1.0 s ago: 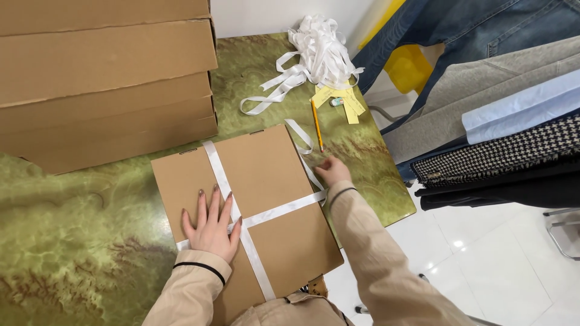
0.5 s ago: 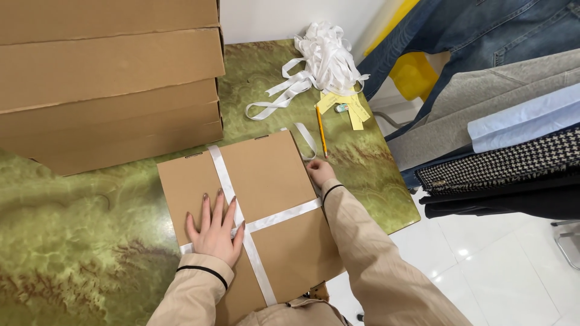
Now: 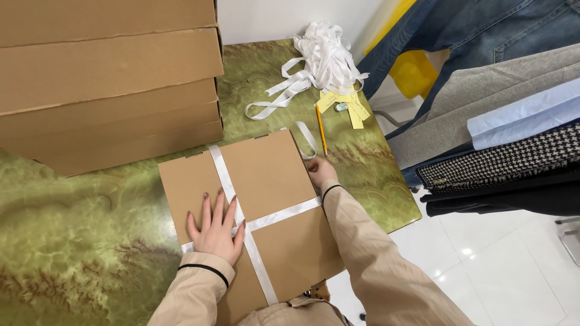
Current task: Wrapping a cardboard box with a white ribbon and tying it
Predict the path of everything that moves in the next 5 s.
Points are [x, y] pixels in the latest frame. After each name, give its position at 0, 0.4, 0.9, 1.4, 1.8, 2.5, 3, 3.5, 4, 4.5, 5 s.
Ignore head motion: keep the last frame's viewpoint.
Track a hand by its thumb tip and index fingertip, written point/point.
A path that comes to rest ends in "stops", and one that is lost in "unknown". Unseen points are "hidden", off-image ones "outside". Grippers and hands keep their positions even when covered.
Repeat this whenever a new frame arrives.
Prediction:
long white satin ribbon: [281, 215] [283, 214] [283, 214] [283, 213] [286, 214] [289, 239] [279, 252] [291, 247] [294, 240] [294, 231] [285, 229]
left hand: [243, 222]/[236, 199] [243, 222]/[236, 199] [243, 222]/[236, 199] [243, 223]/[236, 197] [243, 222]/[236, 199] [243, 223]/[234, 198] [243, 170]/[257, 155] [281, 174]/[282, 190] [275, 185]/[269, 195] [255, 193]/[256, 201] [228, 187]/[230, 199]
right hand: [304, 173]/[309, 169] [309, 174]/[311, 171] [308, 174]/[311, 173] [324, 158]/[324, 156] [330, 150]/[328, 143] [329, 128]/[324, 118] [283, 177]/[270, 174] [299, 173]/[290, 168] [333, 148]/[325, 135] [329, 140]/[328, 129] [303, 127]/[302, 119]

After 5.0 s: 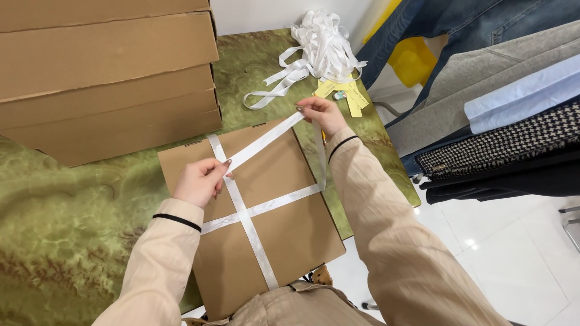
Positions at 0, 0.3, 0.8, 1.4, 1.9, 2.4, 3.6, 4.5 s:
long white satin ribbon: [279, 201] [276, 202] [276, 201] [275, 203] [276, 202] [274, 202] [268, 199] [241, 203]
left hand: [226, 168]/[228, 179] [217, 162]/[219, 174] [209, 157]/[209, 170] [181, 153]/[186, 163] [188, 174]/[183, 183] [189, 182]/[186, 188] [132, 168]/[138, 178] [206, 180]/[208, 189]
right hand: [299, 110]/[298, 103] [293, 101]/[292, 94] [292, 97]/[289, 89] [310, 136]/[310, 137] [313, 128]/[314, 128] [306, 113]/[307, 113] [292, 125]/[288, 124] [221, 168]/[226, 172]

